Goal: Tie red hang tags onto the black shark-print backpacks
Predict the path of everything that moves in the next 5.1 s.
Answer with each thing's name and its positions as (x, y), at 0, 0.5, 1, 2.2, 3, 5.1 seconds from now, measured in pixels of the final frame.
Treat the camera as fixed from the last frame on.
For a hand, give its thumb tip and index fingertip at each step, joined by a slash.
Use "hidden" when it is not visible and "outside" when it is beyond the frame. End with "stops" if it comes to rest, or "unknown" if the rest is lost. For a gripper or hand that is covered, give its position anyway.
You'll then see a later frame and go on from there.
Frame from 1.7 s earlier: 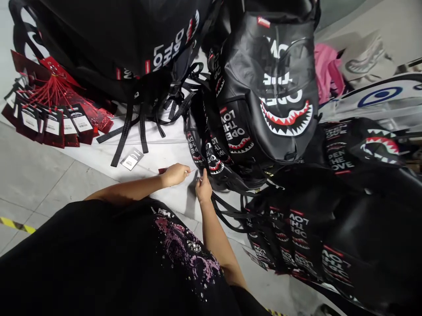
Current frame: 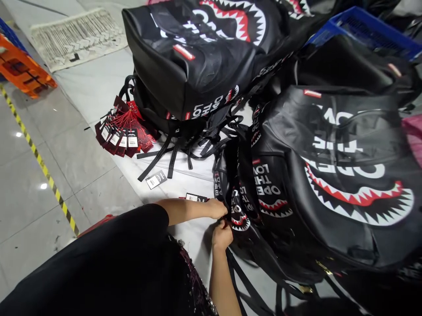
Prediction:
red hang tag with white label: (196, 199) (206, 225) (193, 218) (207, 223) (203, 224) (195, 205)

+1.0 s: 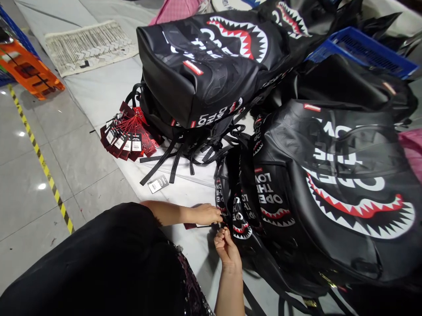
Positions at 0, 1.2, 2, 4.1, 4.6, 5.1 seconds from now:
red hang tag with white label: (194, 225) (201, 228) (199, 229) (197, 211) (201, 210) (201, 209)

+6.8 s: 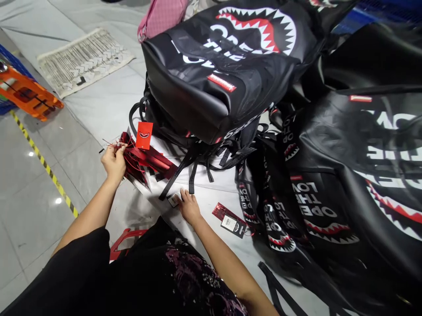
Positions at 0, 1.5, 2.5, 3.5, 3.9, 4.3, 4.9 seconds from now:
bundle of red hang tags: (142, 160) (184, 192) (187, 191) (185, 186) stops
red hang tag with white label: hidden hidden (182, 186) (234, 249) (238, 254) (239, 254) (265, 286)
left hand: (125, 150)/(127, 147) (189, 184)/(189, 183) (177, 182)/(175, 185) (270, 252)/(270, 252) (277, 254)/(275, 253) (276, 252)/(274, 250) (292, 304)/(291, 283)
right hand: (181, 206)/(177, 196) (214, 213)/(209, 208) (205, 187)/(209, 180) (312, 291)/(311, 279) (309, 285)/(301, 271) (310, 289)/(304, 272) (310, 303)/(305, 301)

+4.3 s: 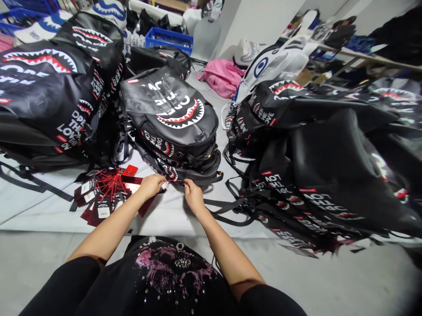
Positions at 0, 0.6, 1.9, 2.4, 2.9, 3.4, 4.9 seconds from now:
red hang tag with white label: (149, 202) (170, 206) (174, 203) (172, 198) (175, 197) hidden hidden
left hand: (163, 182)/(166, 182) (177, 200)/(177, 191) (177, 194)/(180, 193) (176, 191)/(177, 192) (176, 191)/(175, 193) (180, 193)/(176, 195) (178, 194)/(180, 195)
right hand: (186, 185)/(182, 181) (190, 192)/(191, 194) (178, 185)/(180, 187) (178, 186)/(179, 188) (177, 187)/(178, 189) (176, 188)/(177, 187) (180, 190)/(180, 191)

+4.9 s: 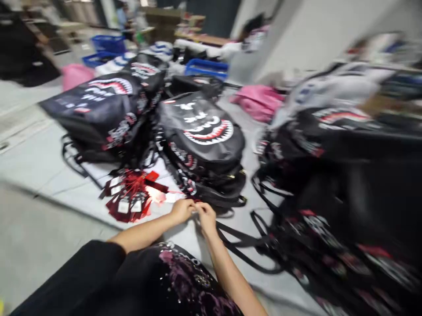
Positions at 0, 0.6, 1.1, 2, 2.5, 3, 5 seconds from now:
left hand: (193, 208)/(195, 210) (190, 207)/(191, 208) (189, 206)/(190, 206) (154, 190)/(152, 190) (132, 189)/(133, 190) (131, 196)/(131, 198) unknown
right hand: (195, 205)/(195, 206) (192, 204)/(194, 205) (191, 203)/(193, 204) (195, 205)/(198, 203) (170, 197)/(168, 195) unknown

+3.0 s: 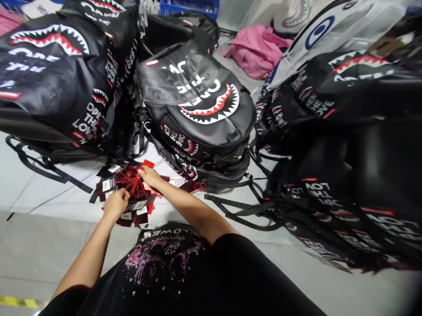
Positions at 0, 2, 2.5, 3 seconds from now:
bundle of red hang tags: (127, 191) hidden hidden (157, 187)

